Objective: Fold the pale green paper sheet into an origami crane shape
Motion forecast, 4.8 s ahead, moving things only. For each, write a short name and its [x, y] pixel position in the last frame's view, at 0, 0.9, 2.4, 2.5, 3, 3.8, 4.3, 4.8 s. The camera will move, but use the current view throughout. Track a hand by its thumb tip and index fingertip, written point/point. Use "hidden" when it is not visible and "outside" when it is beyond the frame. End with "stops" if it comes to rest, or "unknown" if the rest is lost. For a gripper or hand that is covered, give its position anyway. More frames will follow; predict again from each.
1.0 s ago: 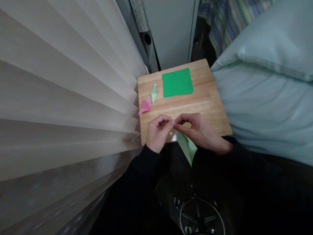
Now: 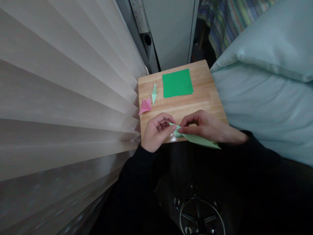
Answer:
pale green origami paper sheet: [193, 138] [191, 138] [178, 131] [177, 132] [177, 131] [176, 136] [180, 140] [181, 138]
left hand: [180, 127]/[175, 124] [183, 133]/[180, 133] [173, 119]/[166, 117] [171, 119]/[165, 116] [176, 121]/[169, 118] [166, 118]/[164, 121] [177, 125]/[174, 127] [176, 122]/[172, 126]
right hand: [176, 131]/[181, 136] [185, 133]/[187, 138] [176, 132]/[176, 135] [177, 133]/[177, 136] [178, 134]/[177, 137] [179, 139]/[177, 143] [175, 131]/[178, 135] [176, 131]/[179, 135]

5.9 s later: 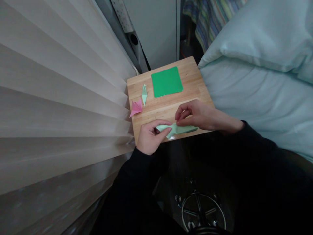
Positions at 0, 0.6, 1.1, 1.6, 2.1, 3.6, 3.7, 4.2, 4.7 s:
pale green origami paper sheet: [176, 130] [178, 138] [180, 139] [179, 135] [174, 130] [170, 120] [171, 123] [170, 127] [170, 127]
left hand: [172, 129]/[172, 126] [175, 133]/[175, 133] [177, 134]/[175, 134] [174, 126]/[169, 120] [170, 124]/[165, 128] [163, 122]/[163, 119] [164, 123]/[166, 120] [161, 122]/[165, 122] [165, 122]/[166, 123]
right hand: [176, 126]/[177, 123] [177, 136]/[178, 138] [180, 137]/[180, 139] [173, 133]/[176, 135] [168, 125]/[172, 128] [168, 117]/[170, 120] [168, 118]/[169, 120] [166, 120]/[169, 124] [164, 119]/[169, 123]

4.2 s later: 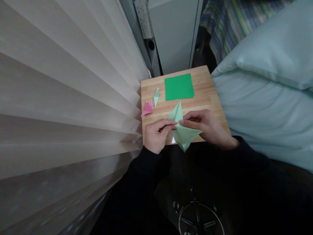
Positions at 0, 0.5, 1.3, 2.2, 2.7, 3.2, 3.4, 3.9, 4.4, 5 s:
pale green origami paper sheet: [182, 129] [181, 129] [176, 125] [175, 125] [176, 126] [176, 130] [177, 134] [174, 122] [172, 117] [187, 135]
left hand: [173, 124]/[177, 124] [177, 125]/[178, 126] [170, 122]/[172, 124] [174, 124]/[169, 114] [172, 123]/[173, 119] [174, 126]/[174, 127] [177, 128]/[174, 130] [168, 120]/[168, 116] [168, 123]/[168, 122] [192, 139]/[187, 138]
right hand: [180, 123]/[181, 127] [177, 121]/[180, 126] [179, 123]/[179, 116] [179, 121]/[178, 120] [180, 120]/[179, 123] [182, 122]/[181, 124] [181, 124]/[182, 126] [181, 122]/[180, 120] [188, 117]/[187, 120] [187, 116]/[189, 119]

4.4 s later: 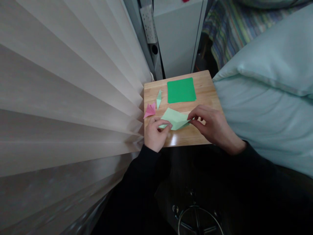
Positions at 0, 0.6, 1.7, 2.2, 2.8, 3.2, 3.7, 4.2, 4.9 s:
pale green origami paper sheet: [175, 119] [189, 137] [175, 117] [172, 114] [177, 114] [175, 116] [177, 128] [185, 138] [184, 138]
left hand: [170, 125]/[170, 124] [194, 141]/[188, 140] [178, 123]/[162, 109] [168, 119]/[160, 115] [176, 121]/[170, 114] [172, 119]/[170, 118] [171, 124]/[180, 119] [181, 135]/[182, 129] [181, 128]/[176, 131]
right hand: [190, 119]/[189, 122] [190, 119]/[191, 122] [180, 126]/[179, 122] [180, 124]/[185, 114] [181, 121]/[181, 119] [180, 123]/[180, 121] [183, 123]/[183, 124] [182, 124]/[183, 127] [182, 125]/[185, 124]

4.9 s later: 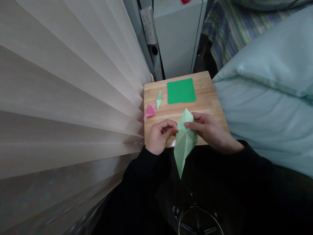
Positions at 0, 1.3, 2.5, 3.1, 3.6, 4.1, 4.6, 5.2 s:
pale green origami paper sheet: [185, 139] [198, 137] [178, 133] [178, 136] [176, 134] [176, 138] [175, 133] [174, 134]
left hand: [182, 128]/[177, 131] [185, 126]/[190, 126] [174, 123]/[177, 122] [178, 125]/[178, 122] [179, 126]/[178, 125] [179, 128]/[178, 127] [176, 124]/[176, 122] [177, 125]/[174, 124]
right hand: [183, 126]/[185, 125] [184, 123]/[183, 124] [186, 121]/[190, 123] [184, 122]/[194, 118] [180, 127]/[182, 127] [180, 129]/[182, 131] [186, 125]/[187, 127] [181, 128]/[184, 130]

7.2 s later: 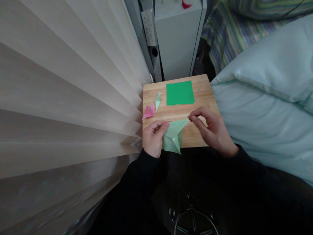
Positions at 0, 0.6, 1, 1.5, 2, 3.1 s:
pale green origami paper sheet: [174, 134] [179, 133] [190, 137] [187, 136] [184, 135] [181, 133]
left hand: [170, 122]/[168, 125] [184, 133]/[177, 119] [179, 136]/[178, 122] [173, 127]/[171, 121] [173, 130]/[180, 121] [181, 131]/[176, 118]
right hand: [191, 118]/[190, 121] [183, 126]/[186, 130] [189, 117]/[191, 120] [190, 119]/[194, 119] [189, 130]/[189, 126] [188, 135]/[180, 126]

